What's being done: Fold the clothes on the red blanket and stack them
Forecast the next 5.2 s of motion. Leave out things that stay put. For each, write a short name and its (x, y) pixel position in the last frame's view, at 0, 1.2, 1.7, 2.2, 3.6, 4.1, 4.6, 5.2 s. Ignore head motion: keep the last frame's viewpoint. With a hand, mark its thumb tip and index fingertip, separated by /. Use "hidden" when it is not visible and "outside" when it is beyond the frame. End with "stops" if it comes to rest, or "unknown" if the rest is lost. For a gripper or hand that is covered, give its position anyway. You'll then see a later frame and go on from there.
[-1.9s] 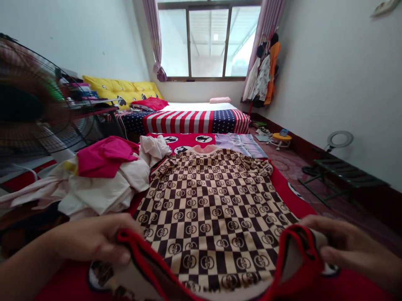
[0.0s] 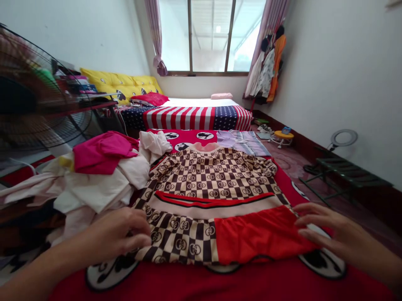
brown checkered and red top: (210, 196) (209, 193) (209, 193) (209, 193) (215, 189) (212, 194) stops
right hand: (297, 231)/(296, 229) (245, 200)/(242, 196) (256, 194)/(256, 193) (270, 197)/(272, 196) (201, 156)/(204, 151) (204, 153)/(205, 141) (208, 173)/(208, 160) (281, 206)/(275, 201)

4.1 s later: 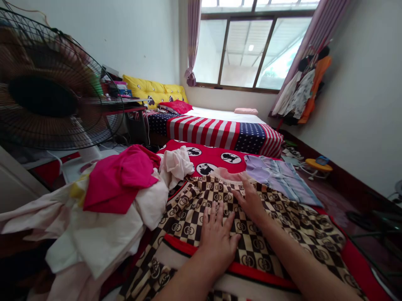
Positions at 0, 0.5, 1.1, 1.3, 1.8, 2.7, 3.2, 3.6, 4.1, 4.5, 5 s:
brown checkered and red top: (248, 247) (248, 247) (248, 247) (248, 247) (237, 263) (245, 271) (241, 249) (251, 250) (252, 268) (261, 264) (255, 254)
left hand: (243, 235)/(235, 212) (240, 234)/(233, 211) (212, 262)/(214, 245) (152, 291)/(152, 267) (144, 291)/(147, 267) (147, 279)/(142, 272) (143, 283)/(146, 276) (158, 300)/(164, 275) outside/(216, 299) outside (240, 268)/(233, 232)
right hand: (234, 191)/(237, 174) (240, 223)/(239, 202) outside outside unknown

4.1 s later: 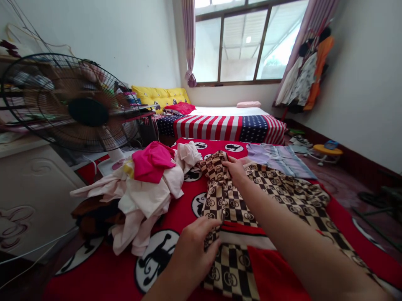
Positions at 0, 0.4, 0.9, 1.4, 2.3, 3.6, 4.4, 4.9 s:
brown checkered and red top: (251, 219) (260, 220) (256, 216) (263, 214) (257, 214) (256, 216) (268, 227) (270, 227)
left hand: (217, 240)/(223, 226) (250, 261)/(256, 241) (242, 217)/(236, 196) (232, 201)/(230, 191) (221, 170)/(224, 160) (220, 175)/(218, 170) (272, 256)/(265, 225) (260, 205)/(257, 198)
right hand: (222, 163)/(220, 158) (238, 175)/(237, 170) (229, 166)/(226, 166) (240, 162)/(243, 165) (251, 176)/(252, 171) (235, 174)/(233, 168) (320, 202)/(324, 199) (313, 190)/(312, 188)

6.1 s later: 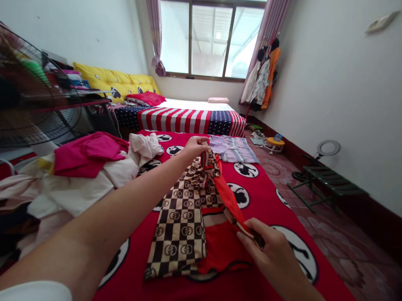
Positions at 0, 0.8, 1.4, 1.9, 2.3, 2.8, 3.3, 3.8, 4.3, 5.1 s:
brown checkered and red top: (202, 211) (195, 207) (198, 197) (202, 195) (198, 197) (195, 206) stops
left hand: (211, 149)/(211, 140) (186, 170)/(185, 164) (185, 175)/(188, 169) (184, 175)/(189, 169) (185, 174)/(188, 168) (191, 173)/(193, 172) (172, 214)/(189, 205) (148, 275)/(169, 272) (187, 279)/(192, 268) (155, 247)/(175, 252)
right hand: (240, 232)/(244, 238) (209, 281)/(203, 256) (221, 158)/(215, 155) (220, 156)/(220, 158) (202, 165)/(198, 165) (219, 202)/(213, 200) (245, 231)/(227, 220) (239, 258)/(223, 253) (214, 263)/(208, 258) (242, 252)/(224, 246)

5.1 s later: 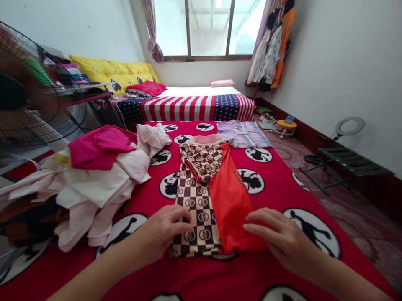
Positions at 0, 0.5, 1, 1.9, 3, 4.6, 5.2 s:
brown checkered and red top: (210, 192) (210, 191) (208, 220) (211, 174) (210, 174) (197, 163) (193, 161)
left hand: (175, 231)/(195, 235) (179, 242)/(204, 232) (164, 271)/(186, 266) (191, 153)/(185, 144) (208, 170)/(203, 156) (174, 151)/(178, 152) unknown
right hand: (262, 234)/(243, 230) (253, 226)/(235, 220) (265, 267)/(244, 258) (226, 153)/(230, 150) (218, 164)/(224, 155) (203, 162)/(198, 158) (213, 130)/(209, 133)

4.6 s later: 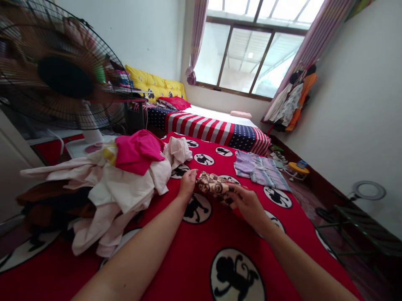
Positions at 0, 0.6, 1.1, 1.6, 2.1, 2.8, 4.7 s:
brown checkered and red top: (220, 191) (219, 188) (229, 209) (231, 212) (232, 209) (227, 221) hidden
right hand: (229, 192)/(223, 185) (244, 163)/(238, 163) (253, 209)/(257, 204) (252, 230)/(253, 211) (253, 224)/(251, 207) unknown

